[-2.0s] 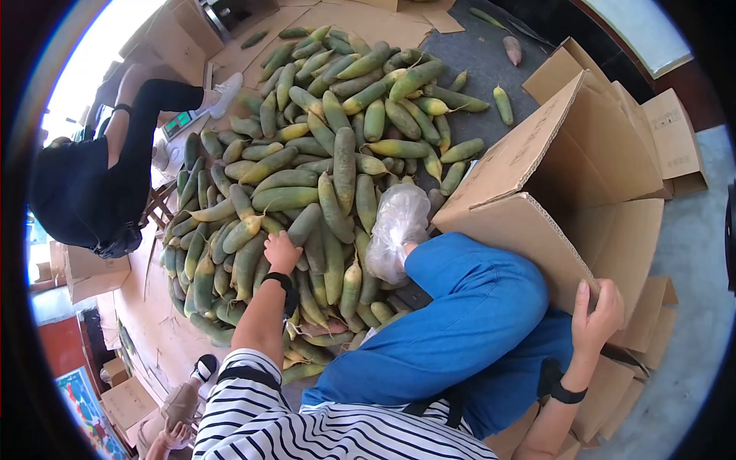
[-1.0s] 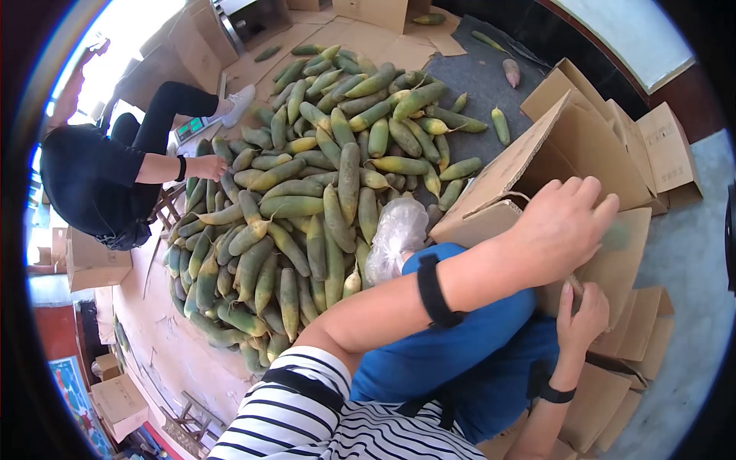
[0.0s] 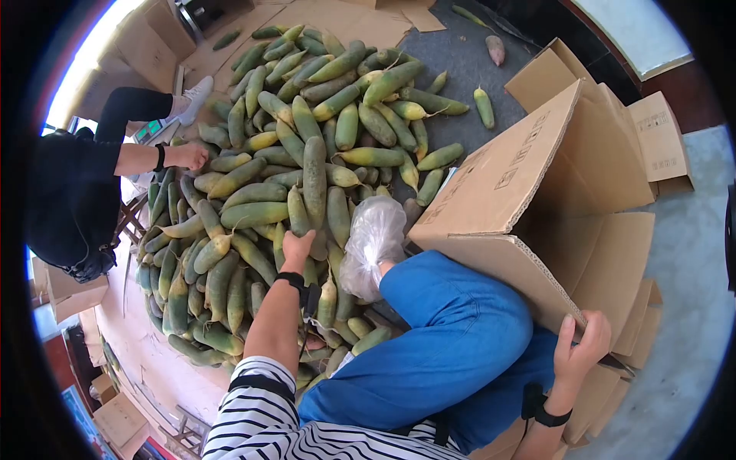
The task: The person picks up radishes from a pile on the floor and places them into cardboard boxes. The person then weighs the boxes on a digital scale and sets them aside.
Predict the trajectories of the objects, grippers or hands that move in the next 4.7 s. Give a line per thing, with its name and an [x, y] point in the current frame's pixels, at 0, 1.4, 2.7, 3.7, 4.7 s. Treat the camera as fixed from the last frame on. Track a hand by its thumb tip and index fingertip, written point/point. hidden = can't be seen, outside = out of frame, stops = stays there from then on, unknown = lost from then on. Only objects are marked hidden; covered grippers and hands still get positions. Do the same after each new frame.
open cardboard box: [541, 213] [537, 222] [571, 222] [541, 226] [555, 203]
green radish: hidden [320, 308] [520, 128] hidden hidden
green radish: [259, 299] [259, 299] [259, 299] [262, 308] [589, 315]
left hand: [314, 232]/[296, 235] [321, 276]/[314, 263] [526, 260]/[515, 175] [277, 322]/[257, 322] [555, 299]/[574, 245]

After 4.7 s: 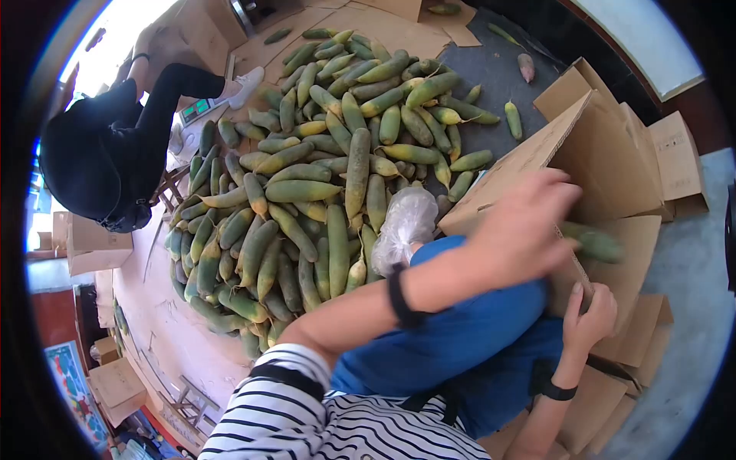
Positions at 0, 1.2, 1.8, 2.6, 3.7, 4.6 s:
open cardboard box: [569, 195] [574, 210] [574, 209] [567, 214] stops
green radish: [322, 267] [343, 212] [589, 241] hidden hidden hidden
left hand: [563, 243]/[573, 190] [339, 247]/[338, 243] [441, 234]/[444, 210] [349, 303]/[351, 294] [352, 235]/[340, 227] [366, 201]/[354, 200]
right hand: [578, 284]/[589, 288] [581, 282]/[592, 293] [578, 286]/[589, 297] [605, 312]/[620, 304] [483, 283]/[485, 259] [486, 280]/[483, 256]

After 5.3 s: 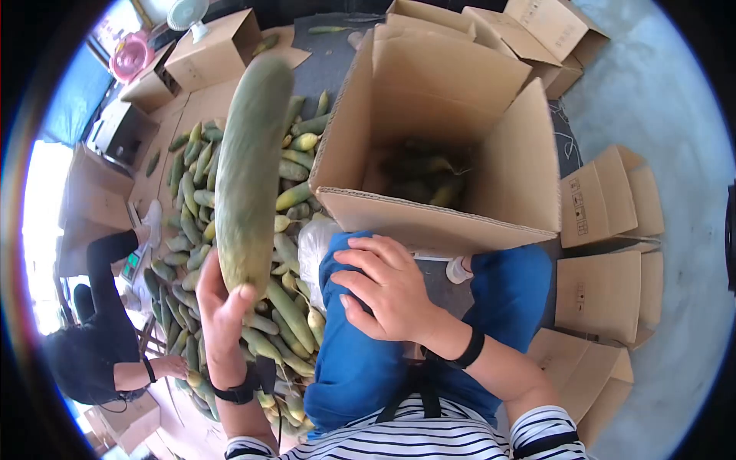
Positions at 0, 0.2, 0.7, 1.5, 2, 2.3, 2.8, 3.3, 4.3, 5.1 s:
open cardboard box: [578, 379] [578, 379] [578, 379] [578, 379] [578, 379] [587, 395] [584, 366] [616, 266] [583, 196] [585, 184]
large grey-green radish: [251, 172] [372, 101] [423, 178] stops
left hand: [250, 287]/[243, 244] [320, 171]/[316, 108] [367, 281]/[356, 234] [390, 368]/[386, 331] [382, 354]/[385, 327] [385, 351]/[390, 324] [372, 351]/[371, 324] [358, 345]/[359, 318] [375, 331]/[369, 311] [379, 88]/[348, 77]
right hand: [348, 299]/[346, 281] [352, 301]/[345, 283] [328, 314]/[319, 287] [354, 378]/[348, 349] [606, 363]/[627, 358] [581, 392]/[583, 395] [551, 374]/[553, 378] [608, 264]/[610, 265] [572, 194]/[580, 194] [618, 347]/[625, 334]

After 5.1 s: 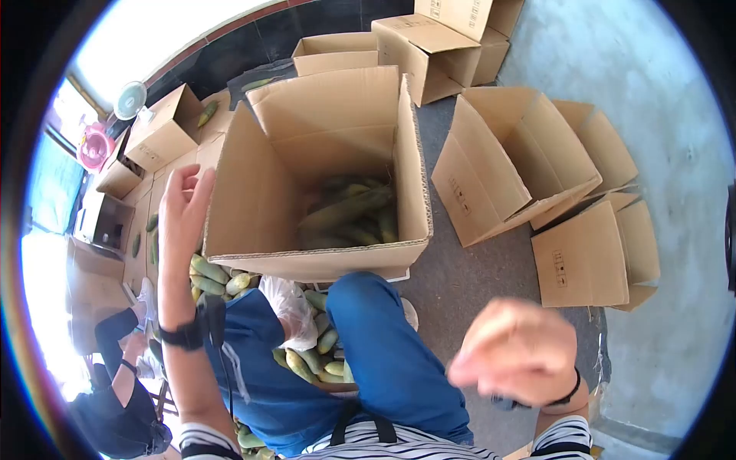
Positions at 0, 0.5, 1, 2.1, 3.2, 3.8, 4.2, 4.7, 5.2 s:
open cardboard box: [322, 184] [330, 180] [342, 179] [527, 439] [528, 433] stops
open cardboard box: [512, 167] [512, 167] [512, 167] [512, 167] [516, 170] [516, 204] [523, 272] [520, 271] [520, 175]
left hand: [210, 175]/[198, 171] [229, 189]/[215, 201] [226, 196]/[222, 200] [546, 411]/[537, 403] [251, 335]/[238, 309] [243, 337]/[229, 312] [271, 343]/[259, 314] [462, 278]/[450, 271] [382, 206]/[376, 200]
right hand: [470, 387]/[457, 375] [336, 242]/[345, 280] [421, 172]/[438, 182] outside [529, 201]/[545, 181] [532, 262]/[539, 262] [567, 340]/[576, 326] [573, 328]/[570, 322] [616, 250]/[610, 243]

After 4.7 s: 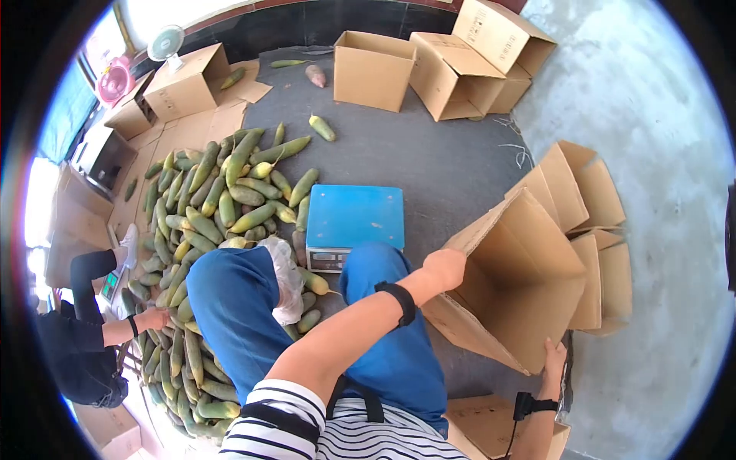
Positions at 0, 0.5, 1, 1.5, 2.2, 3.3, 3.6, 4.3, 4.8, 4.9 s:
open cardboard box: [506, 282] [525, 192] [373, 155] [359, 166] [359, 166] [359, 166] [359, 166] [362, 149] [337, 173] [340, 180]
green radish: hidden hidden hidden hidden [211, 362] [215, 354] [208, 358] [219, 200] hidden hidden
left hand: [462, 270]/[452, 264] [438, 178]/[432, 174] [262, 170]/[256, 173] [189, 209]/[194, 200] [252, 384]/[250, 385] [243, 359]/[237, 368] [231, 361]/[236, 367] [233, 269]/[198, 221] [282, 260]/[272, 243] [244, 299]/[234, 281]
right hand: [549, 338]/[546, 333] [597, 265]/[591, 261] [472, 171]/[468, 173] [475, 159]/[478, 141] unknown

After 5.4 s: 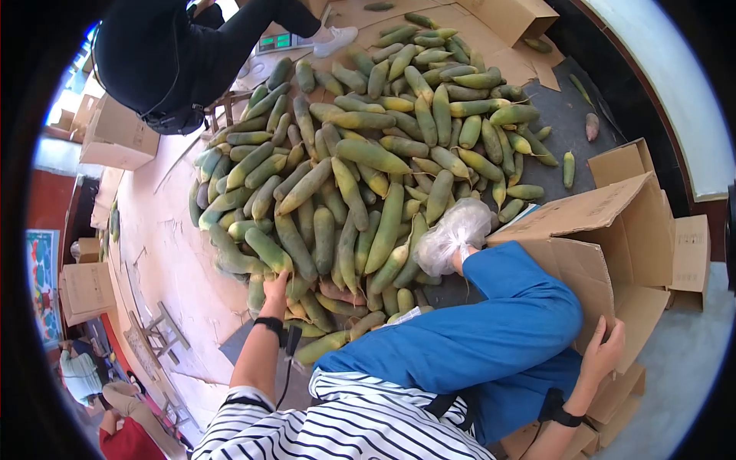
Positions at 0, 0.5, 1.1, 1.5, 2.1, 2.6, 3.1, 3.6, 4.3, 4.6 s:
open cardboard box: [587, 259] [593, 263] [611, 262] [646, 251] [646, 251] [635, 278] [624, 278] [609, 269] [602, 250] [628, 258]
green radish with yellow tip: [267, 250] [268, 247] [287, 226] [283, 223] [295, 224] [578, 230] hidden hidden hidden hidden
long green radish: [385, 228] [385, 228] [385, 228] [385, 228] [385, 228] [385, 228] [385, 228] [385, 228] [395, 219] [424, 220]
left hand: [288, 273]/[282, 280] [283, 249]/[286, 259] [292, 216]/[291, 224] [275, 218]/[272, 228] [280, 223]/[278, 227] [555, 263]/[550, 204] [573, 260]/[583, 245] [369, 265]/[361, 256] [391, 254]/[364, 246] [420, 238]/[414, 245]
right hand: [605, 319]/[611, 321] [604, 319]/[609, 321] [606, 325]/[619, 315] [560, 454]/[581, 435] [634, 408]/[650, 391] [609, 327]/[615, 330] [604, 328]/[610, 335] [608, 326]/[613, 332] [610, 323]/[617, 328] [610, 321]/[619, 326]

